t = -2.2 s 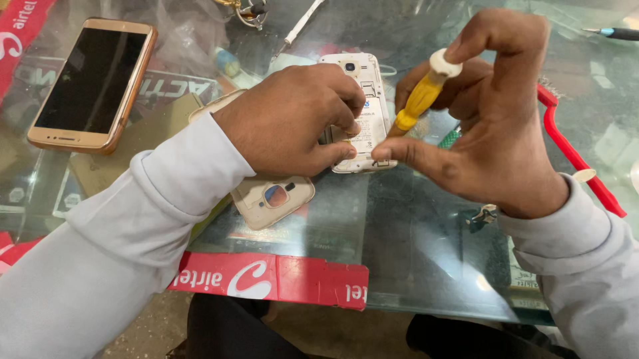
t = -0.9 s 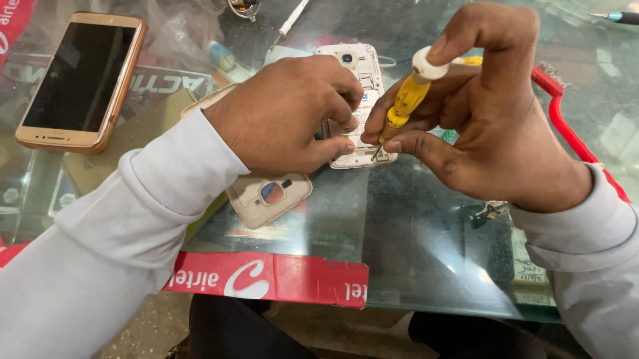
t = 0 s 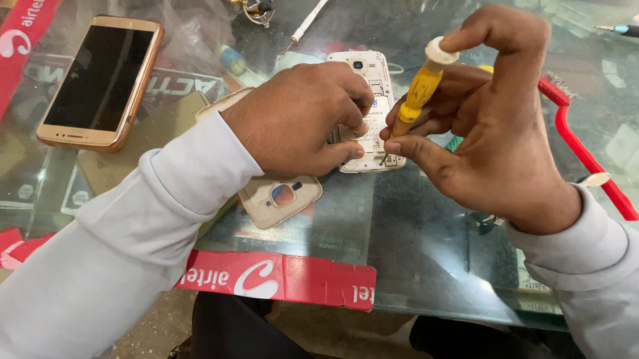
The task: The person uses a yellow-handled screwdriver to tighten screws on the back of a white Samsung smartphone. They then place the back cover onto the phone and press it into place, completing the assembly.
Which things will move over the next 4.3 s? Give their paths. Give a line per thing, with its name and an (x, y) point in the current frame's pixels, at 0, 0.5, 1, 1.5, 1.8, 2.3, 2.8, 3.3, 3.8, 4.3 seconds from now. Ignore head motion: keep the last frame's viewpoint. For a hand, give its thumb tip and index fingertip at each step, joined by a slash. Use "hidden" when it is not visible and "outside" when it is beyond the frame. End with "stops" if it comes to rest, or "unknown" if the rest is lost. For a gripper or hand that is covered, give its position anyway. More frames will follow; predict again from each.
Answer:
yellow-handled screwdriver: (416, 99) (494, 48) (487, 50) (487, 50) (485, 51) (486, 49) (487, 49) (486, 48) (485, 46) (488, 36)
cream phone back cover: (262, 177) (262, 177) (262, 177) (262, 177) (264, 171) (260, 167) (263, 167) (262, 158) stops
left hand: (356, 152)/(358, 131) (263, 126)/(267, 112) (229, 153)/(253, 120) (240, 153)/(264, 124) (237, 147)/(262, 117) (240, 142)/(268, 117) (238, 124)/(268, 103) (230, 132)/(238, 129) (294, 136)/(289, 120) (383, 159)/(389, 149)
right hand: (397, 134)/(456, 45) (447, 74)/(466, 60) (448, 80)/(462, 66) (446, 79)/(459, 65) (448, 81)/(462, 67) (445, 79)/(462, 65) (446, 78)/(463, 67) (448, 83)/(499, 42) (444, 77)/outside (455, 64)/outside

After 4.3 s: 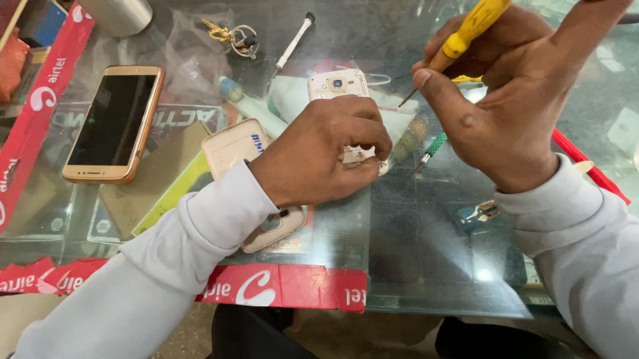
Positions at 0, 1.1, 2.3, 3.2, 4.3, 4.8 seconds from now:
yellow-handled screwdriver: (459, 42) (448, 47) stops
left hand: (373, 166)/(378, 156) (374, 168)/(379, 161) (364, 172)/(376, 170) stops
right hand: (430, 71)/outside (422, 74)/outside (423, 78)/(522, 6) (425, 80)/(524, 11) (426, 81)/(520, 13) (429, 82)/(518, 13)

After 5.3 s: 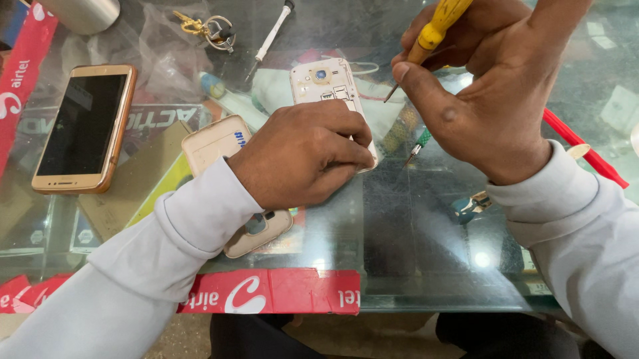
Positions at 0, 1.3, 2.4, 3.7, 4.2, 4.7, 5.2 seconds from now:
left hand: (356, 167)/(367, 166) (359, 170)/(367, 162) (369, 162)/(367, 157) (367, 156)/(366, 149) stops
right hand: (411, 66)/outside (411, 66)/outside (407, 63)/outside (412, 64)/(480, 15) (414, 61)/(481, 13) (412, 64)/(481, 18) (410, 62)/(478, 19)

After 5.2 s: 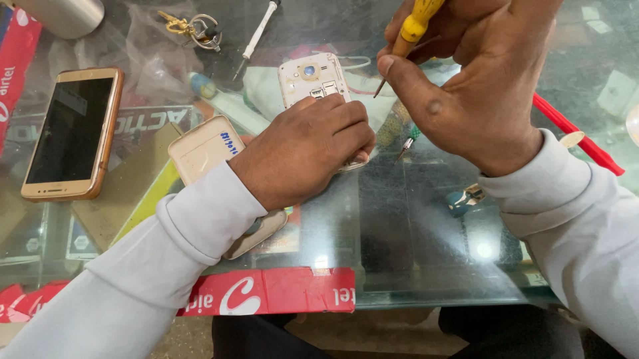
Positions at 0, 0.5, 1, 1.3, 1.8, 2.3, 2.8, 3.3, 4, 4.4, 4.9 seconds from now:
left hand: (364, 155)/(363, 147) (365, 154)/(359, 146) (362, 153)/(357, 148) (363, 153)/(359, 147) (363, 157)/(359, 145) (363, 158)/(360, 141) (346, 155)/(343, 145) (341, 145)/(352, 140) (330, 154)/(341, 149) (335, 155)/(348, 146) (330, 157)/(352, 148)

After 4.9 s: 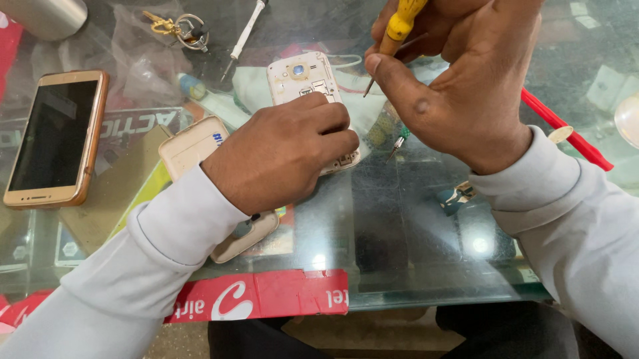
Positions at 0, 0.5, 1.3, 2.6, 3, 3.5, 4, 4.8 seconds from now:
left hand: (323, 157)/(345, 147) (342, 155)/(351, 146) (345, 161)/(351, 150) stops
right hand: (389, 55)/(452, 6) (386, 55)/(451, 8) (385, 56)/(442, 9) (382, 58)/(425, 15) stops

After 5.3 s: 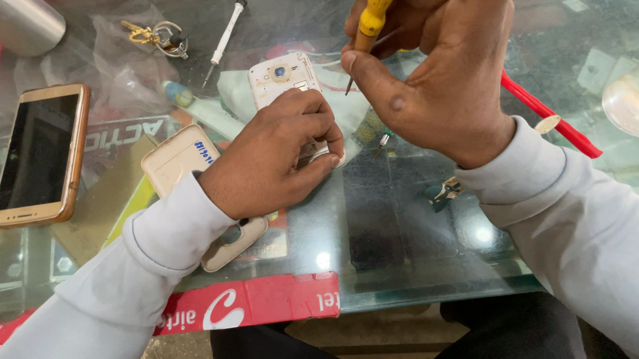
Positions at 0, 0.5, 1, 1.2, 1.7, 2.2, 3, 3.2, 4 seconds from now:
right hand: (364, 53)/(398, 11) (364, 53)/(398, 11) (363, 52)/(397, 9) (363, 52)/(396, 12) (363, 51)/(393, 13) (363, 51)/(393, 13) (363, 51)/(388, 18) (363, 52)/(384, 21) (363, 51)/(383, 25)

